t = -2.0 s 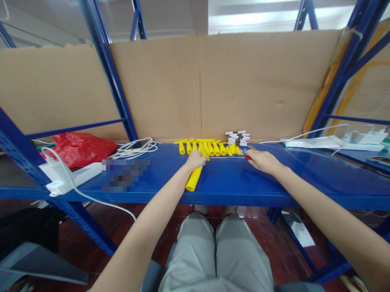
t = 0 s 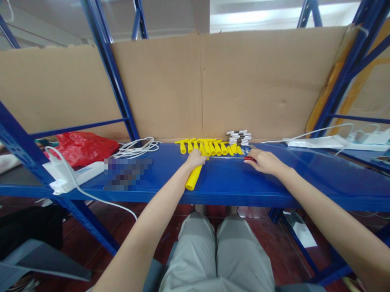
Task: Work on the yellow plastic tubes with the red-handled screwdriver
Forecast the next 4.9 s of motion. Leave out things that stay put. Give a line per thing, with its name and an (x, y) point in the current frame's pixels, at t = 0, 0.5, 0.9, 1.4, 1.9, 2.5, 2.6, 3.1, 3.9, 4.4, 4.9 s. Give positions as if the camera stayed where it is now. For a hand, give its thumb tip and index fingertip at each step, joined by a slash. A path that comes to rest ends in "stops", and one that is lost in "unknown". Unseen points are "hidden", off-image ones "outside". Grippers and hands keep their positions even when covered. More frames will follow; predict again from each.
red-handled screwdriver: (245, 158) (242, 154) (245, 159) (244, 157) (243, 158) (243, 155) (243, 154) (241, 156) (242, 150) stops
right hand: (245, 159)/(247, 160) (242, 157)/(243, 156) (247, 160)/(246, 156) (248, 158)/(246, 157) (244, 158)/(243, 160) (244, 155)/(246, 153) (243, 155)/(246, 153) (247, 158)/(249, 155) (248, 144)/(254, 145) (251, 141)/(256, 145) (252, 140)/(256, 148)

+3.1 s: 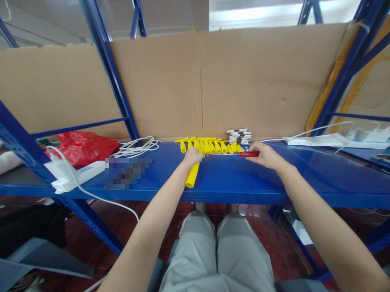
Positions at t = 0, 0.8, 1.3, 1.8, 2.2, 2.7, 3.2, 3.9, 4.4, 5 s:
right hand: (247, 157)/(249, 153) (248, 143)/(254, 143) (250, 139)/(256, 144) (252, 138)/(256, 146) (248, 143)/(254, 146) (252, 139)/(254, 147) (249, 145)/(252, 145) (248, 141)/(252, 144) (249, 142)/(253, 144) (251, 142)/(255, 147)

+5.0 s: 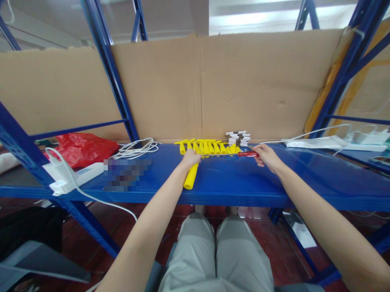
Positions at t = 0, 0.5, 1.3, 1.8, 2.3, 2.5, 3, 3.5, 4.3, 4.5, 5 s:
right hand: (250, 144)/(254, 149) (252, 145)/(254, 145) (247, 146)/(252, 149) (247, 145)/(252, 148) (249, 143)/(253, 146) (248, 143)/(254, 150) (245, 146)/(252, 152) (246, 144)/(253, 152) (244, 151)/(249, 151) (246, 146)/(250, 152) (245, 146)/(250, 154)

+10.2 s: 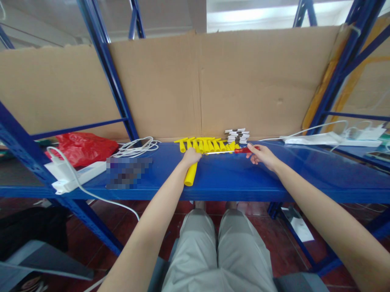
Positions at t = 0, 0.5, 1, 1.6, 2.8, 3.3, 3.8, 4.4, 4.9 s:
right hand: (243, 143)/(247, 151) (243, 144)/(247, 151) (241, 147)/(248, 154) (241, 146)/(248, 152) (242, 145)/(251, 155) (243, 145)/(252, 158) (240, 153)/(247, 151) (240, 150)/(249, 157) (240, 149)/(248, 158)

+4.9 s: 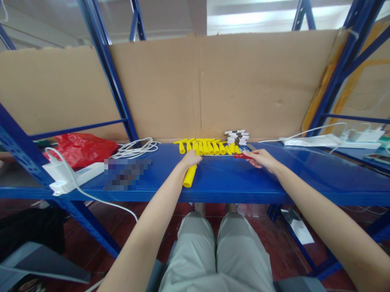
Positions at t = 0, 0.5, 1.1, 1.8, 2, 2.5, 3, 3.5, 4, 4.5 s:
yellow T-shaped plastic tube: (191, 173) (191, 173) (191, 172) (191, 172) (191, 172) (191, 172) (191, 171) (192, 171) (194, 169) (207, 151)
red-handled screwdriver: (236, 157) (237, 157) (237, 156) (238, 153) (238, 153) (238, 152) (242, 156) (247, 158) stops
left hand: (198, 162)/(200, 162) (198, 161)/(200, 162) (198, 161)/(200, 162) (199, 162)/(201, 162) (199, 162)/(201, 161) (199, 162)/(202, 161) (200, 159)/(200, 159) (202, 158)/(202, 158) (205, 156)/(208, 156) (210, 154)/(216, 146)
right hand: (240, 150)/(247, 159) (239, 153)/(246, 155) (238, 152)/(248, 159) (241, 152)/(249, 153) (241, 150)/(249, 154) (242, 148)/(248, 152) (245, 156)/(251, 157) (260, 159)/(257, 155) (264, 157)/(258, 151) (261, 157)/(255, 152)

